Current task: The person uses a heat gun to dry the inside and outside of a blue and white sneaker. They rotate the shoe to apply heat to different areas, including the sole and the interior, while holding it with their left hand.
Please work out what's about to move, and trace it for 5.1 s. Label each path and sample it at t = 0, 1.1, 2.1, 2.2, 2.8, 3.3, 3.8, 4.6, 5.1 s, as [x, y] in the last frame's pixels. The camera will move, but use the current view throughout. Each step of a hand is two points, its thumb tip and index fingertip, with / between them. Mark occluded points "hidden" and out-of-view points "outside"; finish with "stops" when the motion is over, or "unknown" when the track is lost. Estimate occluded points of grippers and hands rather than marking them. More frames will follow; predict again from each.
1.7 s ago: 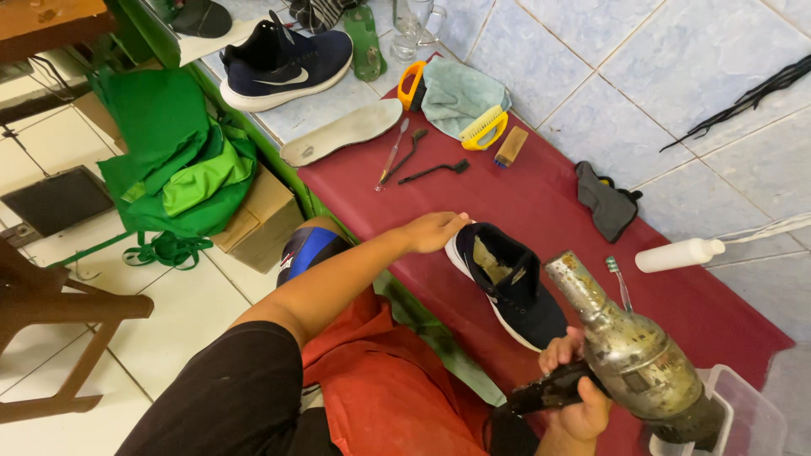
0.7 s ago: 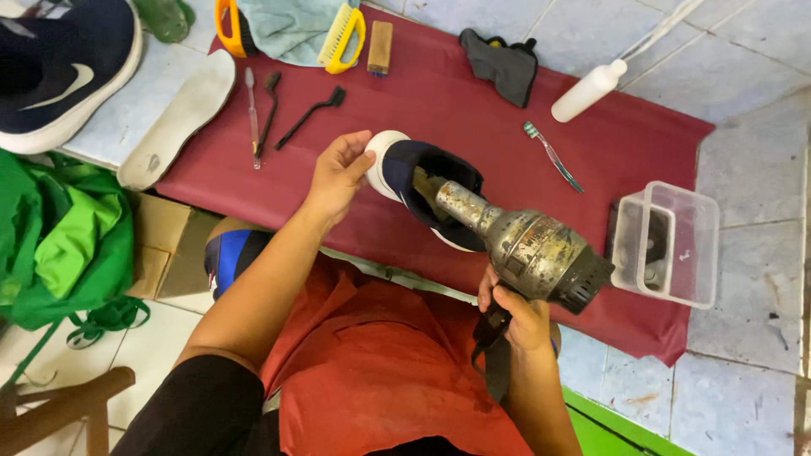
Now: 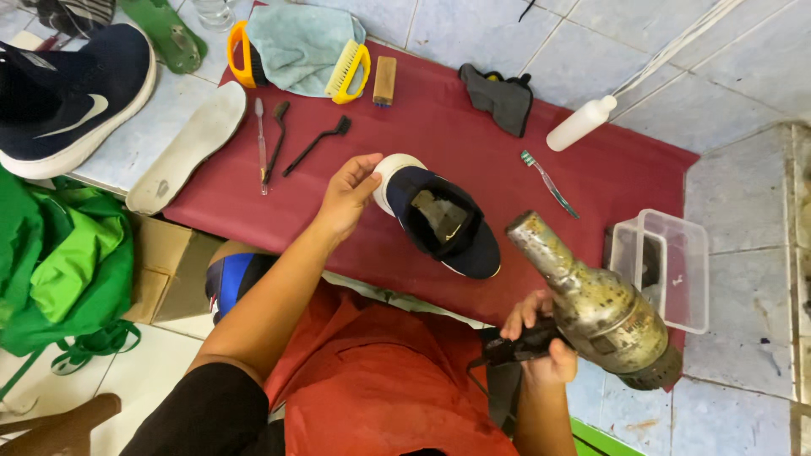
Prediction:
worn metal heat gun: [599, 314] [575, 268] [564, 256] [566, 258] [599, 298] [596, 294] [593, 305] [562, 267] [602, 281]
left hand: [381, 179]/[384, 164] [362, 191]/[373, 173] [345, 203]/[346, 191] [345, 203]/[345, 191] [381, 179]/[386, 162] [152, 147]/outside [115, 156]/[105, 88] [364, 165]/[387, 163] [373, 198]/[377, 186]
right hand: [558, 350]/[539, 303] [551, 298]/[539, 271] [545, 287]/[533, 264] [543, 289]/[535, 271] [553, 327]/[552, 306] [555, 311]/[550, 307] [553, 335]/[548, 318] [508, 304]/[516, 291] [561, 316]/[554, 299]

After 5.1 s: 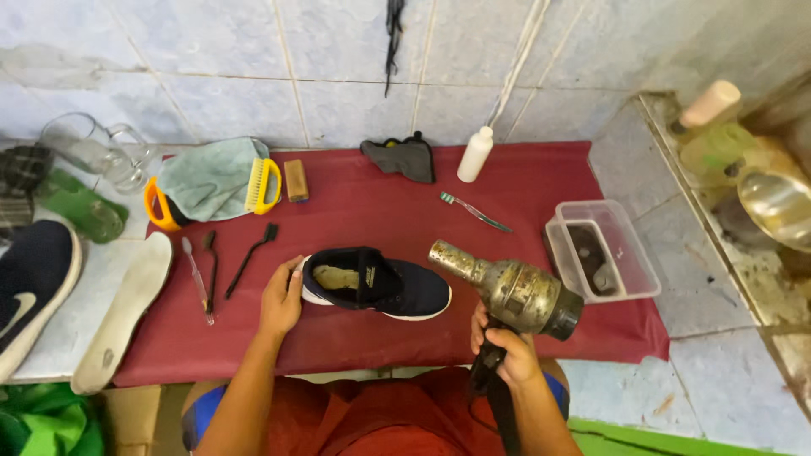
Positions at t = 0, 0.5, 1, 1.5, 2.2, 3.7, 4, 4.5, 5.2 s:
navy sneaker with white sole: [376, 282] [376, 289] [374, 274] [367, 266] [360, 251] [357, 249] [355, 244] [348, 236] [350, 236]
worn metal heat gun: [517, 294] [498, 310] [465, 337] [467, 350] [451, 344] [434, 357] [405, 357] [393, 360] [388, 358]
left hand: [299, 277]/[304, 264] [313, 290]/[314, 284] [310, 271]/[319, 268] [306, 272]/[316, 262] [292, 282]/[304, 252] [288, 282]/[297, 245] [296, 280]/[295, 248] stops
right hand: [490, 338]/[484, 323] [468, 358]/[467, 340] [441, 381]/[443, 387] [438, 388]/[439, 395] [422, 381]/[437, 335] [415, 357]/[431, 332] [394, 339]/[403, 346] [396, 334]/[408, 341] [378, 327]/[413, 341]

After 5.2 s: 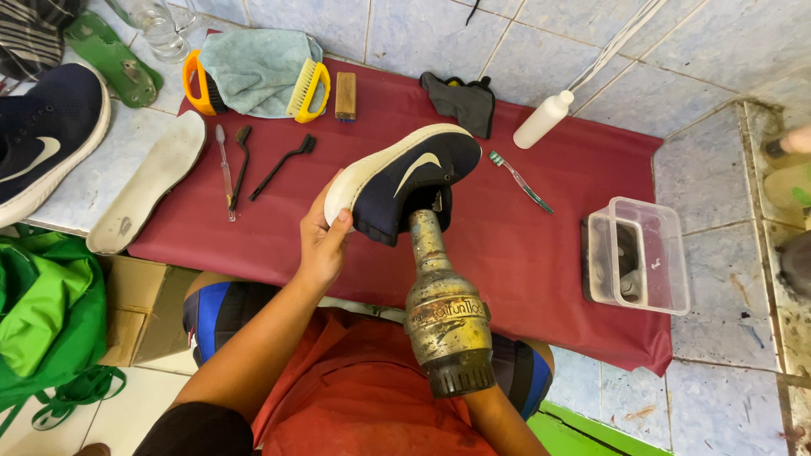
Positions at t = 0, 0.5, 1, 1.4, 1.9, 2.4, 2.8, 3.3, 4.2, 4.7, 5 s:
navy sneaker with white sole: [404, 179] [405, 179] [416, 176] [409, 155] [393, 100] [344, 91] [339, 85] [390, 102] [384, 124] [372, 148] [371, 157]
worn metal heat gun: [446, 313] [461, 316] [523, 340] [561, 335] [577, 316] [583, 302] [578, 305] [543, 310] [540, 283] [512, 299] [493, 315]
left hand: [347, 218]/[341, 182] [340, 209]/[344, 182] [316, 192]/[347, 182] [298, 178]/[339, 168] [263, 133]/[318, 120] [301, 161]/[276, 121] [355, 172]/[281, 105] [301, 136]/[314, 132] [276, 130]/[295, 121] [277, 87]/[307, 82] [297, 79]/[334, 84]
right hand: [443, 279]/[472, 301] [451, 292]/[479, 302] [466, 347]/[475, 337] [498, 341]/[509, 329] [514, 335]/[523, 308] [520, 334]/[525, 297] [510, 338]/[511, 301] [473, 332]/[481, 320] [496, 326]/[484, 309] [484, 342]/[476, 316] [469, 343]/[464, 318]

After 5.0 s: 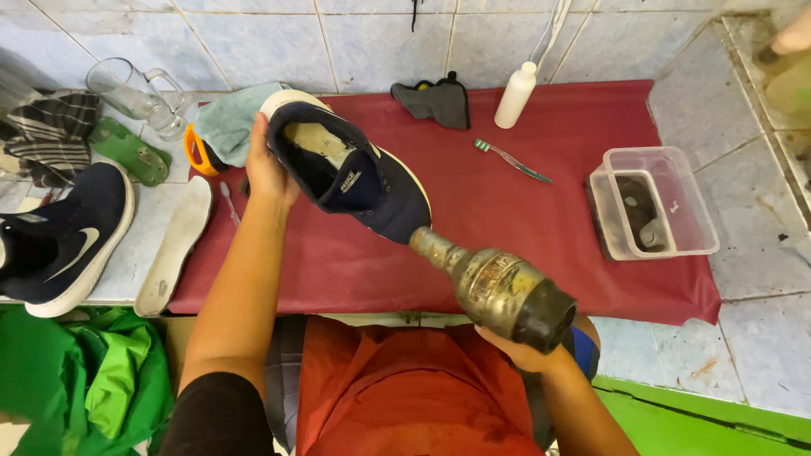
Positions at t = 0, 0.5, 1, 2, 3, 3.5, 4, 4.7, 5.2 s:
navy sneaker with white sole: [347, 170] [343, 185] [351, 202] [367, 176] [363, 178] [364, 186] [356, 190] [342, 200] [314, 211]
worn metal heat gun: [498, 289] [498, 279] [513, 262] [487, 273] [512, 279] [486, 289] [538, 280] stops
left hand: [263, 120]/[298, 115] [276, 123]/[312, 127] [319, 139]/[329, 139] [358, 154]/[346, 131] [351, 136]/[345, 138] [359, 141]/[341, 142] [327, 152]/[333, 118] [342, 201]/[314, 164] [296, 198]/[303, 179]
right hand: [479, 320]/[473, 299] [492, 332]/[471, 310] [506, 299]/[492, 270] [491, 332]/[485, 300] [487, 302]/[492, 267] [486, 266]/[464, 235] [501, 314]/[492, 297] [502, 319]/[502, 328] [501, 314]/[504, 310]

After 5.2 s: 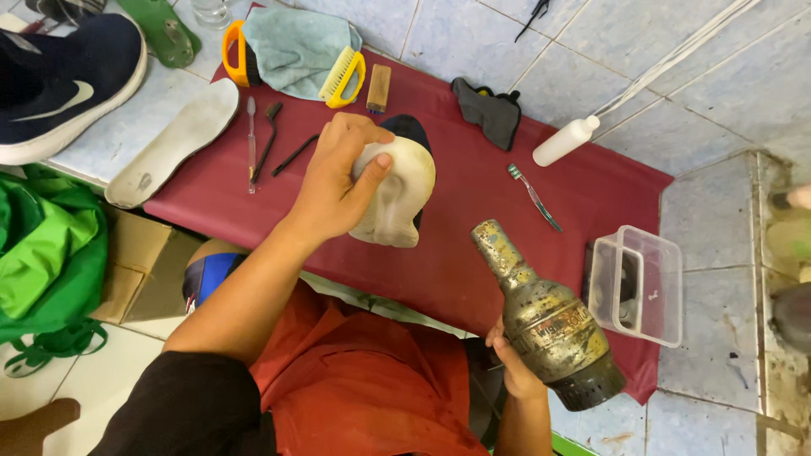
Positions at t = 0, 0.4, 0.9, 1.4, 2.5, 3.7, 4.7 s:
navy sneaker with white sole: [394, 184] [382, 181] [397, 185] [412, 188] [393, 185] [361, 165] [376, 160]
worn metal heat gun: [549, 324] [549, 321] [544, 321] [540, 323] [539, 331] [532, 329] [515, 343]
left hand: [386, 164]/[394, 146] [378, 160]/[388, 143] [397, 180]/[399, 150] [397, 181]/[416, 158] [398, 203]/[379, 143] [382, 224]/[332, 169] [355, 162]/[383, 167]
right hand: [499, 343]/[502, 340] [500, 341]/[503, 333] [495, 340]/[501, 339] [492, 339]/[492, 346] [488, 355]/[492, 340] [483, 354]/[486, 344] [473, 368]/[469, 360]

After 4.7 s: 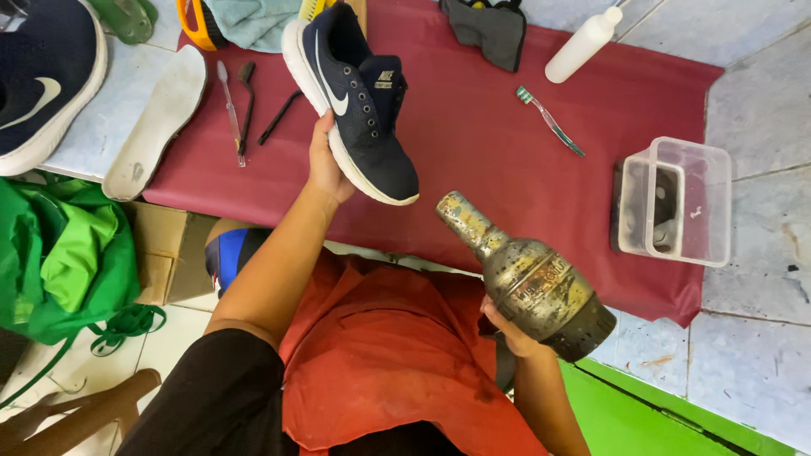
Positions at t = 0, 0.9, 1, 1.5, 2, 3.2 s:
navy sneaker with white sole: [355, 106] [393, 111] [401, 115] [405, 128] [403, 138] [391, 118]
worn metal heat gun: [531, 281] [479, 290] [483, 279] [475, 283] [505, 262] [499, 285]
left hand: [331, 112]/[364, 113] [385, 131]/[348, 93] [394, 138]/[356, 93] [409, 159]/[370, 103] [409, 177]/[376, 110] [367, 128]/[375, 110]
right hand: [489, 311]/[484, 304] [503, 269]/[482, 262] [507, 267]/[495, 262] [507, 258]/[500, 258] [515, 254]/[505, 254] [543, 288]/[522, 286]

